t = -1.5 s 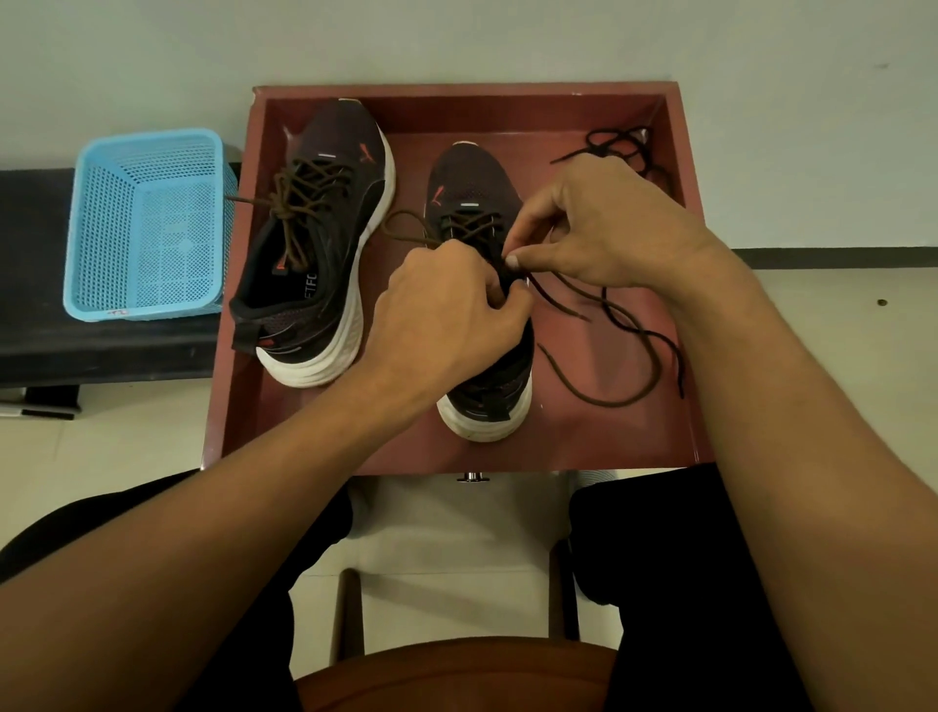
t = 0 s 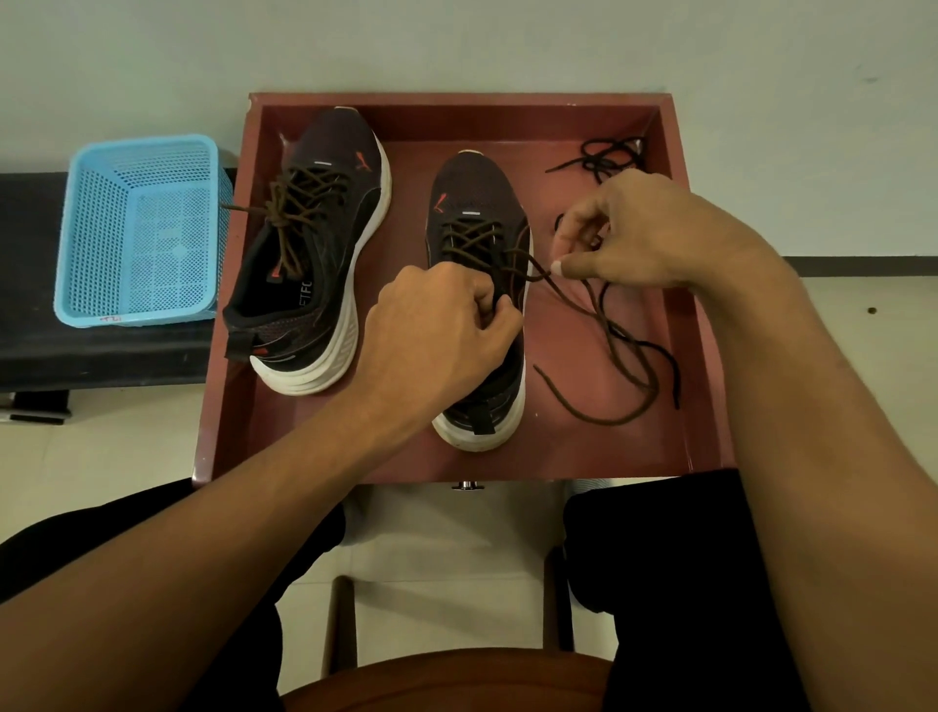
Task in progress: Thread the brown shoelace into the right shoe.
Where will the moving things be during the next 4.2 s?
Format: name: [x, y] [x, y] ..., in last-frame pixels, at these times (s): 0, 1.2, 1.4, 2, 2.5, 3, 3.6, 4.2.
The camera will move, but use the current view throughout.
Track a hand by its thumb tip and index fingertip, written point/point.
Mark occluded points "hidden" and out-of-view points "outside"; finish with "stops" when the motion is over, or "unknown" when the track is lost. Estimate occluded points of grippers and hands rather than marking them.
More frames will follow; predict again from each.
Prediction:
dark sneaker with white sole: [481, 286] [478, 289] [483, 292] [470, 306] stops
brown shoelace: [564, 286] [552, 283] [548, 252] [515, 232] [509, 210] [498, 207] [490, 185] [474, 171]
left hand: [509, 290]/[479, 333] [514, 293]/[479, 339] [518, 297]/[481, 343] [510, 224]/[497, 222] [498, 185]/[491, 168] [488, 186]/[494, 162] [463, 172]/[464, 157] [447, 199]/[437, 178]
right hand: [555, 268]/[557, 264] [531, 259]/[539, 261] [559, 223]/[564, 220] [511, 200]/[514, 192] [502, 196]/[509, 184] [495, 202]/[502, 185] [515, 196]/[519, 179] [566, 119]/[572, 120]

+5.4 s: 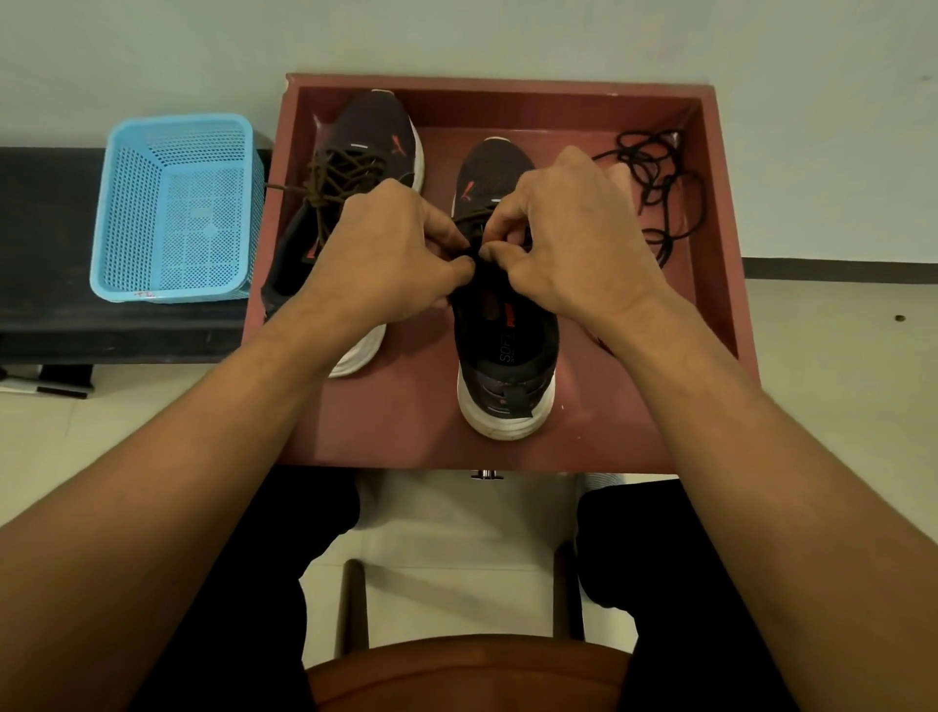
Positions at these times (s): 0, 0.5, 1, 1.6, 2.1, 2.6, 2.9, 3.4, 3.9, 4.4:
dark sneaker with white sole: [503, 294] [503, 295] [503, 294] [517, 293] [517, 292] [520, 291] [520, 290] [524, 291] [526, 292] [535, 294]
brown shoelace: [481, 247] [479, 248] [482, 249] [494, 246] [493, 243] [492, 238] [507, 243] [505, 234] [493, 238] [499, 233]
left hand: [470, 259]/[469, 252] [470, 258]/[472, 251] [478, 253]/[476, 248] [491, 259]/[489, 267] [499, 259]/[496, 252] [476, 255]/[481, 258] [463, 267]/[461, 274] [491, 259]/[496, 245] [476, 255]/[493, 247] [495, 255]/[501, 253]
right hand: [484, 237]/[489, 236] [484, 236]/[497, 240] [481, 239]/[490, 247] [490, 243]/[498, 246] [492, 252]/[494, 245] [501, 264]/[504, 248] [529, 256]/[530, 231] [527, 258]/[515, 228] [518, 266]/[495, 240] [531, 246]/[512, 239]

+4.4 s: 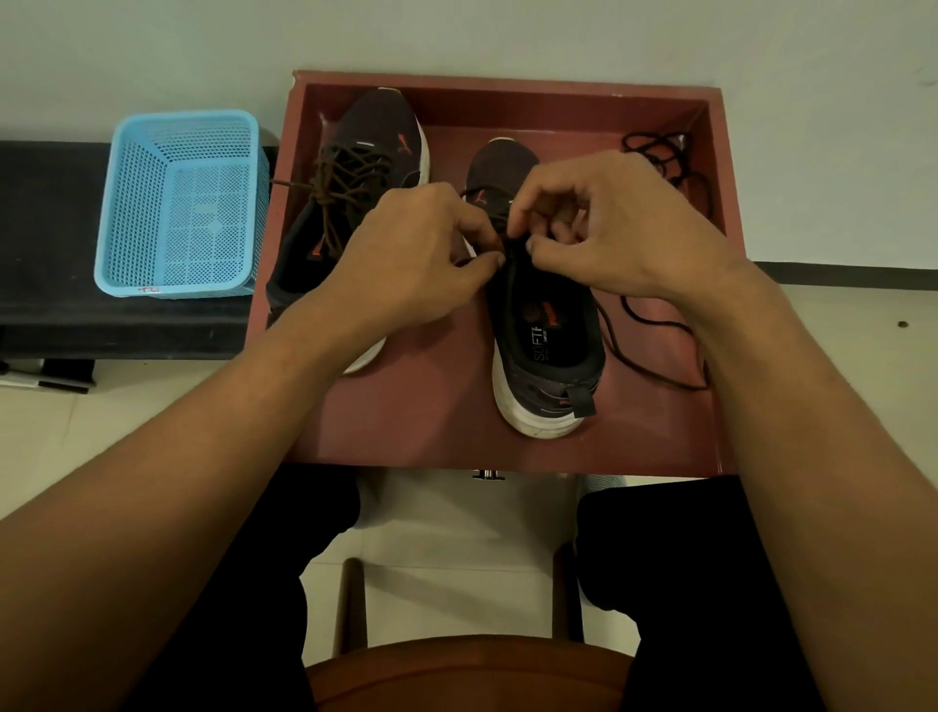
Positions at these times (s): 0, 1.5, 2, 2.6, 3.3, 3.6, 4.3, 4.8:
dark sneaker with white sole: [538, 294] [535, 296] [539, 288] [541, 293] [542, 291] [542, 280] [537, 275] [533, 265]
brown shoelace: [503, 232] [510, 244] [500, 251] [514, 244] [521, 238] [503, 243] [510, 226] [494, 217]
left hand: [498, 254]/[504, 252] [488, 260]/[522, 246] [447, 261]/[518, 233] [501, 254]/[503, 249] [504, 249]/[509, 240] [431, 246]/[438, 249] [483, 237]/[489, 235] [478, 183]/[480, 188]
right hand: [534, 245]/[515, 238] [516, 259]/[523, 236] [525, 253]/[532, 237] [501, 265]/[538, 275] [512, 267]/[533, 275] [523, 255]/[542, 263] [509, 245]/[533, 251] [478, 236]/[510, 273]

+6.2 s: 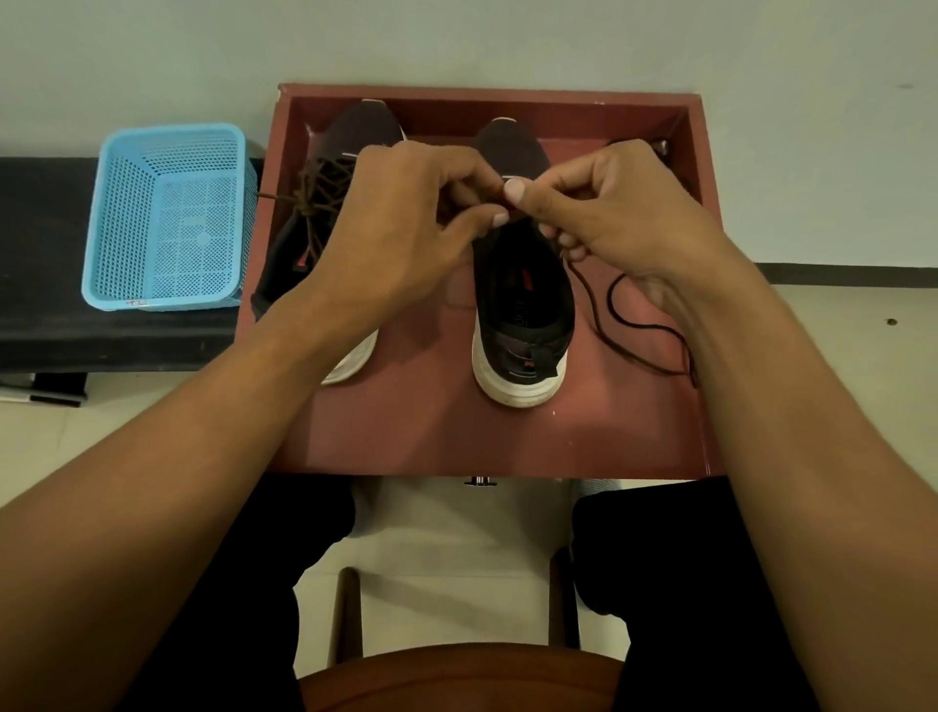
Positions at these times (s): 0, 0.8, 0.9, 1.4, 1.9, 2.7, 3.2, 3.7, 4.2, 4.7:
dark sneaker with white sole: [520, 270] [518, 266] [518, 266] [507, 263] [508, 265] [501, 266] stops
brown shoelace: [513, 208] [521, 222] [526, 224] [528, 234] [531, 232] [524, 236] [532, 239] [548, 252] [550, 245] [543, 254]
left hand: [509, 204]/[507, 189] [514, 224]/[511, 216] [520, 232]/[519, 223] [519, 241]/[516, 236] [519, 241]/[514, 235] [515, 237]/[515, 234] [520, 242]/[515, 240] [525, 245]/[539, 223] [513, 240]/[525, 224] [529, 238]/[524, 227]
right hand: [505, 188]/[517, 221] [523, 256]/[551, 248] [529, 248]/[550, 246] [547, 241]/[544, 240] [545, 240]/[544, 244] [534, 244]/[533, 246] [542, 244]/[540, 248] [555, 247]/[549, 261] [566, 220]/[567, 214] [528, 247]/[534, 244]

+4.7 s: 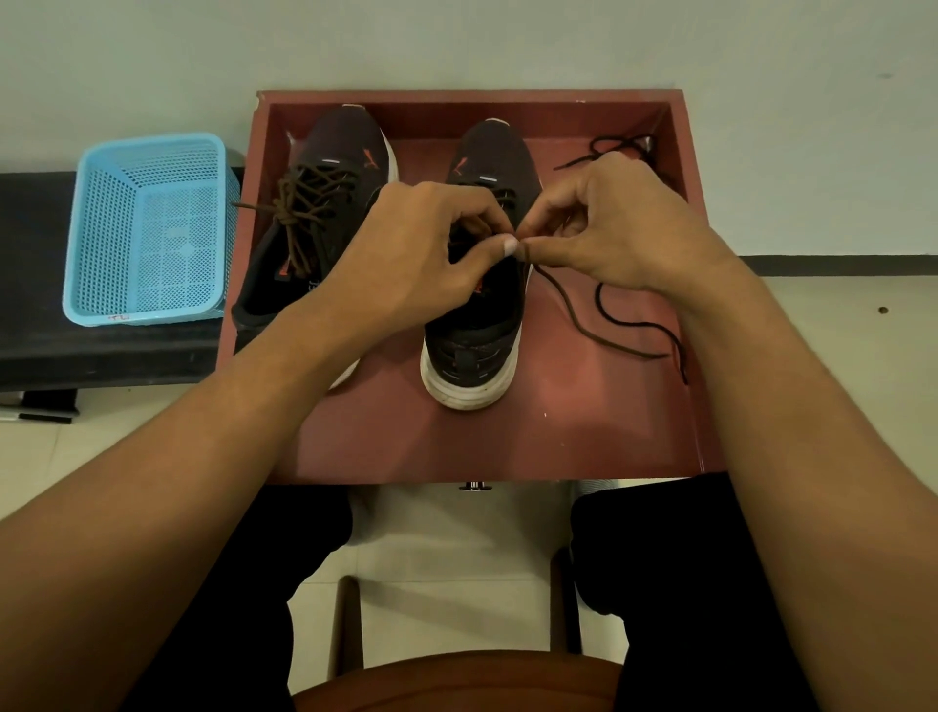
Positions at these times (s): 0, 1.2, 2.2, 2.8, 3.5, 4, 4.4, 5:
brown shoelace: [528, 255] [544, 267] [552, 258] [560, 288] [538, 269] [543, 261] [535, 257] [514, 162]
left hand: [512, 240]/[508, 229] [518, 246]/[500, 227] [525, 262]/[506, 230] [507, 260]/[493, 222] [457, 240]/[432, 244] [464, 237]/[432, 242] [476, 235]/[445, 227] [494, 173]/[491, 177]
right hand: [511, 249]/[518, 246] [547, 263]/[552, 262] [562, 259]/[567, 257] [565, 298]/[570, 296] [528, 261]/[530, 260] [543, 243]/[544, 252] [538, 241]/[538, 240] [556, 135]/[560, 135]

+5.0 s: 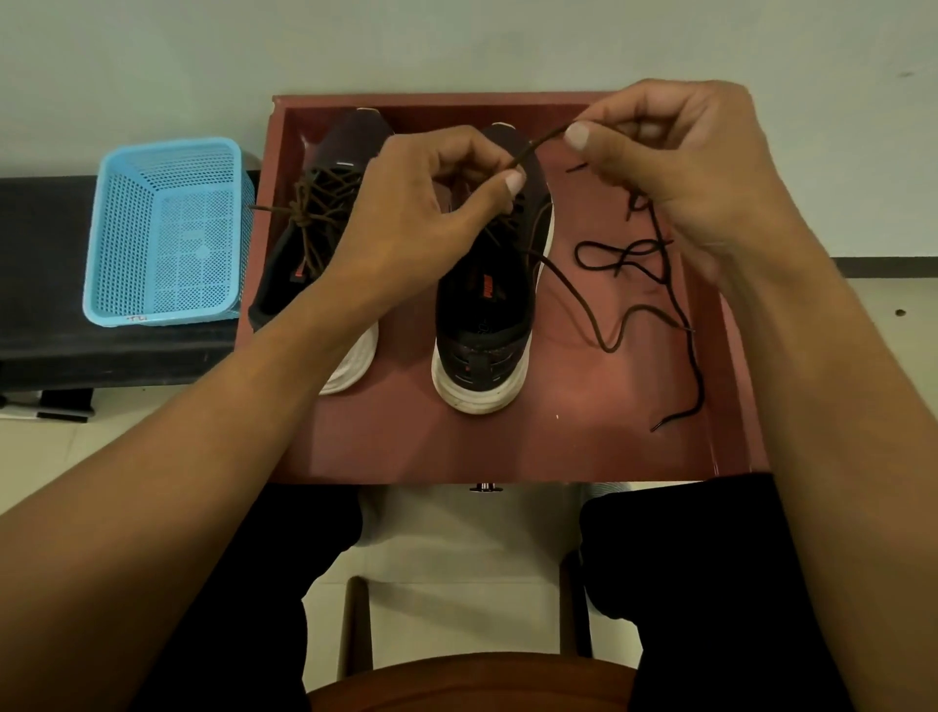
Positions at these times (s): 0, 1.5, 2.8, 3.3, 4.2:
brown shoelace: [532, 164] [482, 232] [476, 228] [464, 227] [486, 211]
left hand: [512, 175]/[508, 179] [457, 248]/[452, 241] [442, 231]/[444, 239] [455, 225]/[469, 199] [452, 229]/[470, 210]
right hand: [575, 137]/[578, 137] [487, 238]/[487, 240] [471, 248]/[482, 246] [477, 272]/[489, 249] [489, 289]/[497, 255]

